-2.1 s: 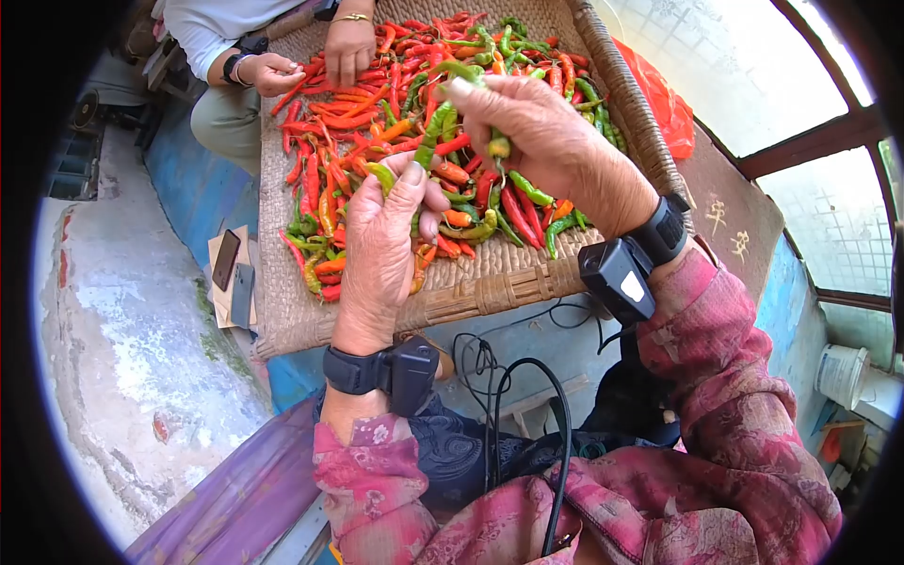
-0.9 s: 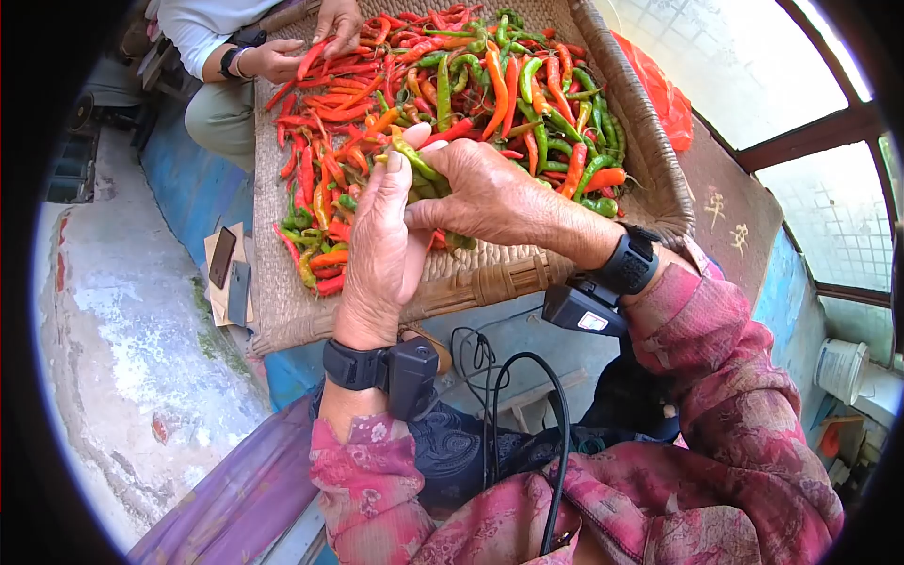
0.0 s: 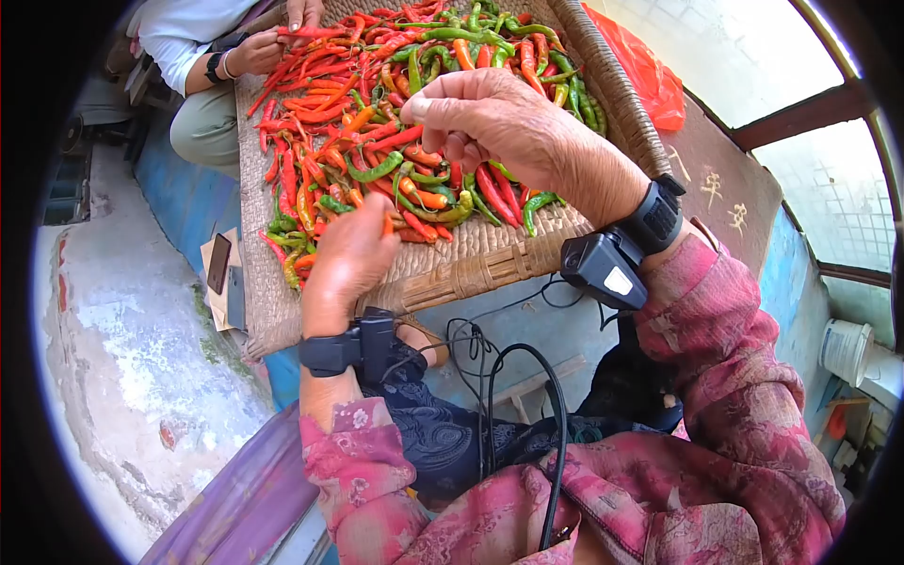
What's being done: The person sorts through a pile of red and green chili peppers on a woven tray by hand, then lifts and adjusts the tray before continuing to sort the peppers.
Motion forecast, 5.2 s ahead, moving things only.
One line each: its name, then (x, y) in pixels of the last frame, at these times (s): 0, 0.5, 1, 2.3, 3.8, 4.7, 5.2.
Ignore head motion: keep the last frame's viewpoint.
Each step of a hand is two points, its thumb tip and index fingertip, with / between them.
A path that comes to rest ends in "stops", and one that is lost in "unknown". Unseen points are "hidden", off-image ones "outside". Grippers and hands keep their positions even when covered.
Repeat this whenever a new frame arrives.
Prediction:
bunch of orange and red chili peppers: (384, 223) (363, 192) (363, 140) (391, 155) hidden hidden hidden
red chili pepper: hidden hidden hidden hidden hidden (376, 114) (419, 81)
left hand: (397, 236)/(380, 219) (316, 145)/(332, 132) (300, 150)/(318, 133) (337, 142)/(354, 112) (347, 171)/(369, 150) (389, 149)/(356, 106) (382, 158)/(391, 134)
right hand: (411, 105)/(422, 132) (382, 178)/(402, 186) (375, 168)/(377, 183) (355, 181)/(372, 190) (362, 145)/(372, 148) (379, 151)/(395, 142) (437, 28)/(439, 54)

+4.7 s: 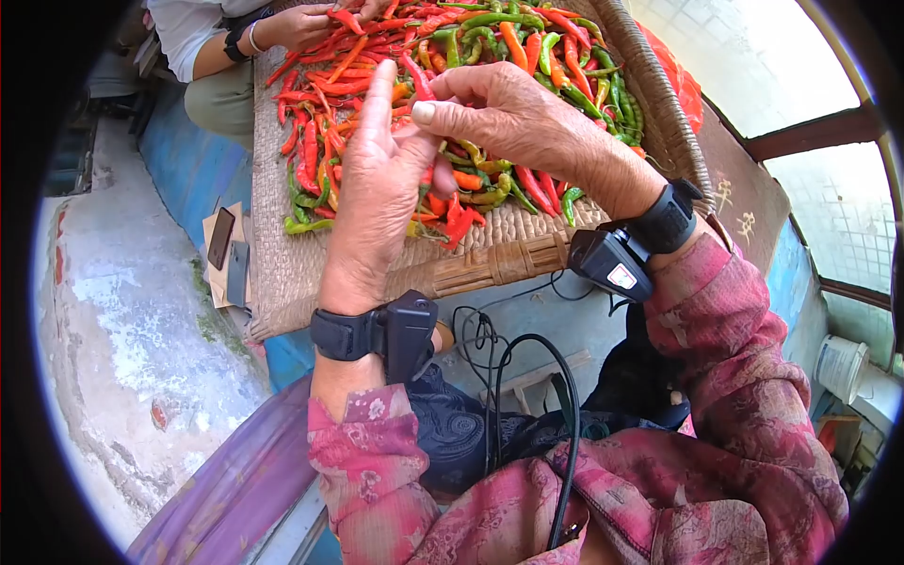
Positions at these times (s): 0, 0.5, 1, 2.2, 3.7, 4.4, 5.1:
red chili pepper: (420, 82) (470, 53) hidden hidden hidden hidden hidden
bunch of red-orange chili peppers: hidden hidden hidden (445, 66) (425, 94) (429, 101) (431, 106)
left hand: (434, 117)/(395, 73) (424, 127)/(432, 105) (447, 169)/(415, 135) (457, 136)/(459, 149) (427, 138)/(418, 117) (427, 255)/(433, 231) (431, 197)/(425, 187)
right hand: (422, 119)/(434, 114) (495, 3)/(494, 29) (489, 4)/(475, 32) (429, 89)/(451, 110) (425, 108)/(426, 126) (406, 110)/(433, 134) (421, 165)/(437, 142)

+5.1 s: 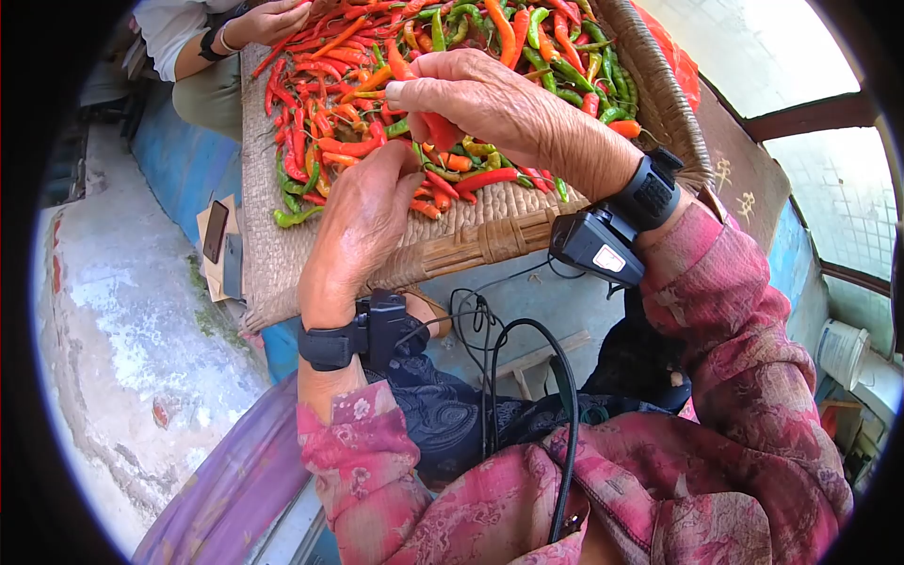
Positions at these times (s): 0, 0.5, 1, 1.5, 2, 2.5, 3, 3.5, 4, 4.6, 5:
yellow-green chili pepper: hidden (370, 119) (430, 25) outside (403, 88) outside hidden hidden hidden hidden hidden
bunch of red-orange chili peppers: (410, 82) (388, 98) (432, 6) outside (438, 87) (500, 31) hidden hidden hidden hidden hidden
light green chili pepper: hidden hidden hidden hidden hidden hidden hidden hidden (352, 129) (390, 128) outside
left hand: (416, 176)/(409, 166) (355, 111)/(344, 112) (427, 119)/(413, 97) (497, 187)/(488, 176) (403, 94)/(411, 92) (292, 173)/(266, 178) (350, 113)/(329, 105) (463, 193)/(457, 144) (328, 105)/(320, 76) (353, 104)/(364, 99) (411, 177)/(400, 156)
right hand: (401, 143)/(418, 119) (375, 116)/(398, 147) (424, 33)/(420, 49) (474, 16)/(455, 37) (417, 129)/(426, 107) outside (435, 29)/(433, 12) (475, 27)/(471, 25) (386, 143)/(389, 124) (404, 154)/(411, 144) outside

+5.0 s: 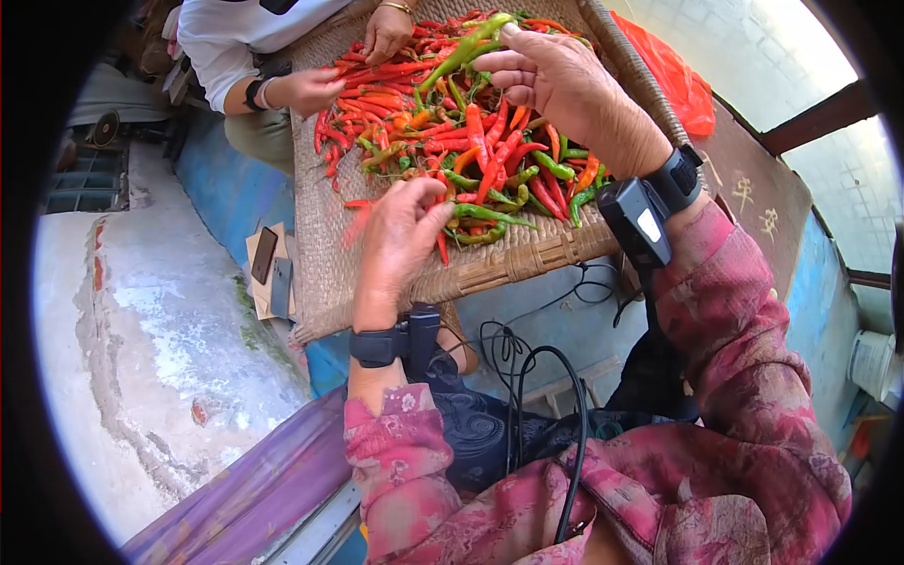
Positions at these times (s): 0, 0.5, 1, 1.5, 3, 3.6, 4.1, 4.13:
light green chili pepper: (466, 47) (482, 33) (482, 33) (482, 33) (482, 33) (482, 33) hidden hidden
long thin green chili pepper: (490, 215) (443, 174) (456, 130) (447, 157) hidden (540, 81) stops
yellow-orange chili pepper: hidden hidden (452, 211) (452, 211) (461, 193) (443, 131) (490, 49) (489, 52)
left hand: (446, 211)/(438, 194) (435, 180)/(434, 175) (442, 187)/(442, 171) (439, 167)/(433, 173) (459, 234)/(437, 214) (418, 157)/(406, 157) (432, 159)/(423, 165) (429, 157)/(423, 162)
right hand: (506, 30)/(486, 53) (459, 190)/(473, 179) (468, 136)/(482, 140) (451, 169)/(453, 149) (486, 83)/(482, 61) (448, 152)/(467, 140) (469, 90)/(468, 70) (467, 108)/(464, 87)

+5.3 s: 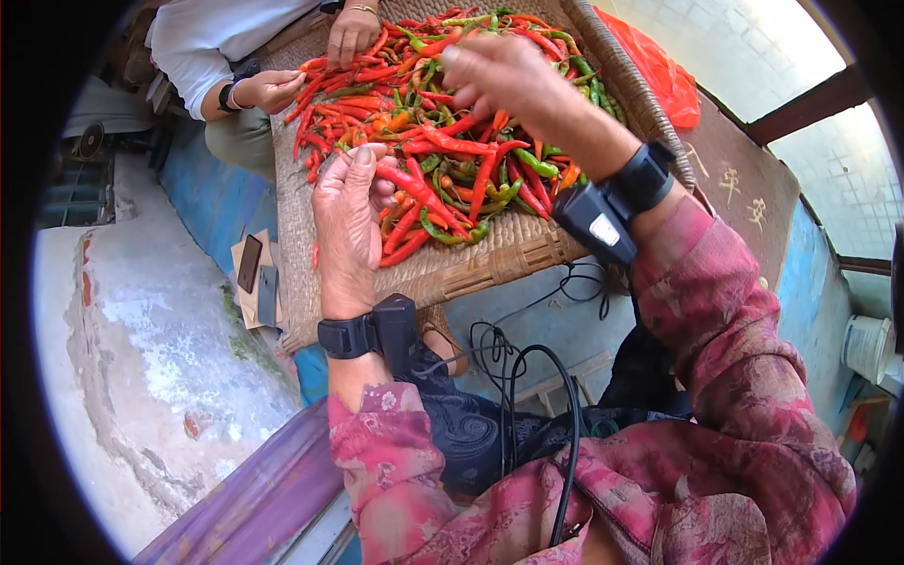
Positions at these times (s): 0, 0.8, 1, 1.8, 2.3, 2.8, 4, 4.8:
small olive-green chili pepper: hidden hidden hidden hidden hidden (394, 180) (657, 284) (699, 303)
red chili pepper: (407, 184) (432, 68) (432, 68) (432, 68) (432, 68) (432, 68) hidden hidden
red chili pepper: hidden (427, 131) (420, 163) hidden hidden hidden hidden hidden
left hand: (364, 149)/(378, 145) (399, 186)/(394, 181) (394, 169)/(388, 154) (390, 229)/(385, 200) (390, 217)/(389, 202) (355, 183)/(368, 175) (329, 379)/(334, 365) (464, 358)/(468, 351)
right hand: (435, 55)/(438, 70) (409, 154)/(437, 154) (406, 184)/(437, 178) (443, 67)/(435, 85) (411, 161)/(419, 170) (408, 195)/(387, 158) (665, 308)/(627, 308) (707, 310)/(682, 313)

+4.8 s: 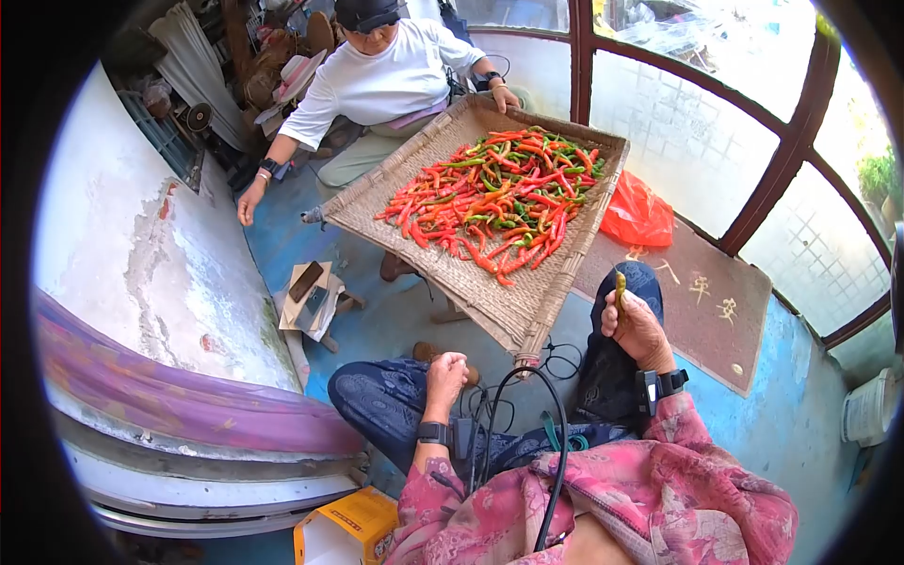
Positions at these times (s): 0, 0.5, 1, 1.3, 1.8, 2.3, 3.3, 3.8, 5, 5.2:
small olive-green chili pepper: (620, 290) (613, 289) (638, 292) (651, 295) (650, 297) (647, 297) (645, 299) (637, 302) (594, 335) (598, 334)
left hand: (461, 359)/(465, 359) (486, 380)/(485, 374) (486, 383)/(484, 378) (488, 383)/(488, 379) (486, 385)/(487, 380) (489, 385)/(486, 379) (504, 382)/(504, 371) (507, 380)/(505, 371) (519, 383)/(518, 374) (533, 375)/(533, 368)
right hand: (627, 293)/(610, 299) (618, 296)/(602, 297) (642, 300)/(626, 300) (655, 301)/(640, 299) (655, 303)/(639, 302) (652, 304)/(637, 304) (650, 304)/(634, 304) (643, 305)/(627, 308) (602, 339)/(588, 348) (606, 342)/(592, 352)

